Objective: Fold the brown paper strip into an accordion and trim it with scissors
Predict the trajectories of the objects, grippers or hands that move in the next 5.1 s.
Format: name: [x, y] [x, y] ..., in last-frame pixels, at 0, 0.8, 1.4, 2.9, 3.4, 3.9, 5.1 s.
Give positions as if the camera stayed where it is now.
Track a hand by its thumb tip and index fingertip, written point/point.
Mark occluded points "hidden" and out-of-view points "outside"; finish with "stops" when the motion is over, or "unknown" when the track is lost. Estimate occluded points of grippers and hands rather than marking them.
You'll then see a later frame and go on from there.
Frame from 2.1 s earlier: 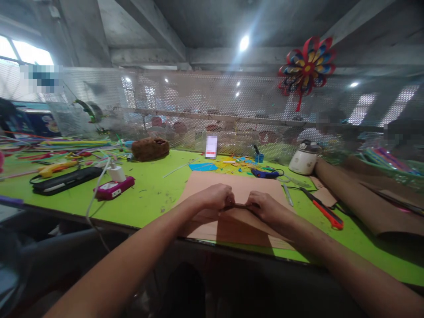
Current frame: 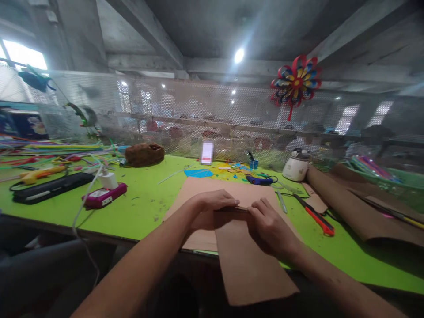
brown paper strip: [246, 252] [252, 248] [243, 254] [241, 246] [241, 246] [239, 243] [238, 243]
left hand: [242, 203]/[230, 212] [243, 216]/[237, 220] [239, 214]/[240, 215] [234, 211]/[234, 212] [233, 212]/[235, 212] [231, 213]/[229, 213] [221, 203]/[222, 203]
right hand: [255, 217]/[251, 221] [253, 217]/[253, 223] [243, 211]/[247, 219] [241, 211]/[242, 216] [237, 211]/[236, 215] [239, 213]/[238, 216] [258, 196]/[259, 204]

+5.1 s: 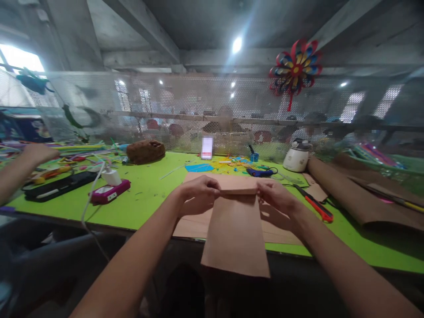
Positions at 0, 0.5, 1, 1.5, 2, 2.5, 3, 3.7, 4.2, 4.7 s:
brown paper strip: [237, 231] [250, 255] [237, 248] [242, 245] [240, 243] [239, 241] [237, 240] [240, 240] [243, 244] [242, 240]
left hand: [220, 195]/[221, 195] [237, 213]/[238, 212] unknown
right hand: [255, 187]/[257, 194] [253, 217]/[242, 211] [245, 202]/[243, 206] [236, 205]/[237, 208] [239, 205]/[239, 207] [245, 207]/[246, 207] [251, 206]/[250, 209] [252, 212]/[249, 213] [252, 205]/[246, 207] [244, 198]/[241, 199]

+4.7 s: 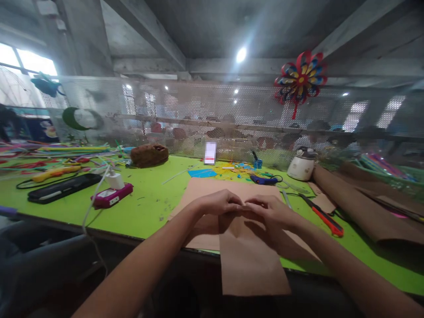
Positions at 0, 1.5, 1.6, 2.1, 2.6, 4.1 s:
brown paper strip: [248, 253] [242, 246] [242, 245] [242, 244] [242, 243] [243, 237]
left hand: [242, 210]/[242, 214] [233, 209]/[232, 212] [233, 208]/[232, 211] [228, 209]/[229, 210] [227, 210]/[226, 211] [239, 195]/[239, 202]
right hand: [250, 207]/[247, 208] [251, 208]/[262, 217] [251, 209]/[262, 217] [253, 213]/[260, 221] [251, 216]/[254, 220] [256, 202]/[248, 207]

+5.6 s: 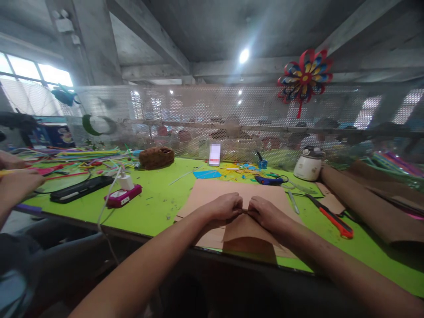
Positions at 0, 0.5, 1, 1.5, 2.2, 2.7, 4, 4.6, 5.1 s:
brown paper strip: [246, 229] [247, 234] [247, 240] [245, 240] [245, 249] [245, 250] [244, 246] [250, 248] [260, 245]
left hand: [241, 212]/[239, 211] [230, 210]/[235, 212] [226, 209]/[230, 210] [225, 208]/[231, 210] [240, 206]/[238, 213] [241, 210]/[240, 218] [240, 212]/[247, 215] [245, 210]/[251, 212] [243, 210]/[238, 217]
right hand: [250, 211]/[252, 215] [259, 213]/[260, 216] [262, 214]/[260, 218] [260, 215]/[258, 219] [249, 216]/[247, 218] [250, 219]/[245, 217] [252, 212]/[254, 221] [252, 211]/[252, 221] [258, 204]/[261, 210]

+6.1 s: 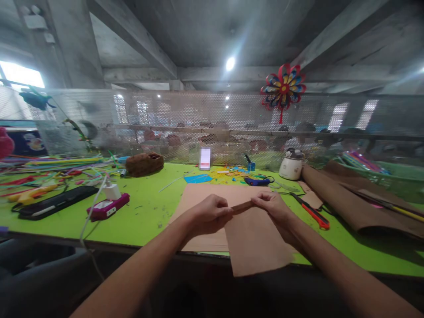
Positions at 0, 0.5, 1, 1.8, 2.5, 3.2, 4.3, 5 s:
brown paper strip: [255, 238] [252, 233] [259, 256] [239, 254] [244, 255] [244, 251] [244, 252] [246, 249]
left hand: [236, 212]/[228, 218] [231, 205]/[230, 210] [239, 223]/[240, 226] unknown
right hand: [253, 198]/[258, 204] [258, 192]/[257, 200] [260, 228]/[242, 221] [241, 217]/[241, 224] [240, 217]/[239, 221] [248, 218]/[248, 225] [253, 221]/[249, 225] [253, 214]/[245, 210]

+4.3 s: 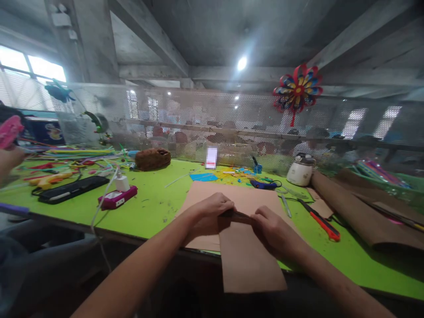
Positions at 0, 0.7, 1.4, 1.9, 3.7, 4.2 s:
brown paper strip: [246, 254] [249, 251] [245, 245] [242, 247] [255, 242] [246, 221]
left hand: [234, 208]/[235, 218] [244, 215]/[236, 223] [239, 213]/[242, 216] [237, 215]/[243, 218] [236, 205]/[232, 212] [245, 220]/[250, 223]
right hand: [257, 224]/[253, 228] [259, 217]/[250, 212] [248, 209]/[251, 216] [245, 217]/[245, 223] [261, 203]/[250, 191] [256, 216]/[252, 214]

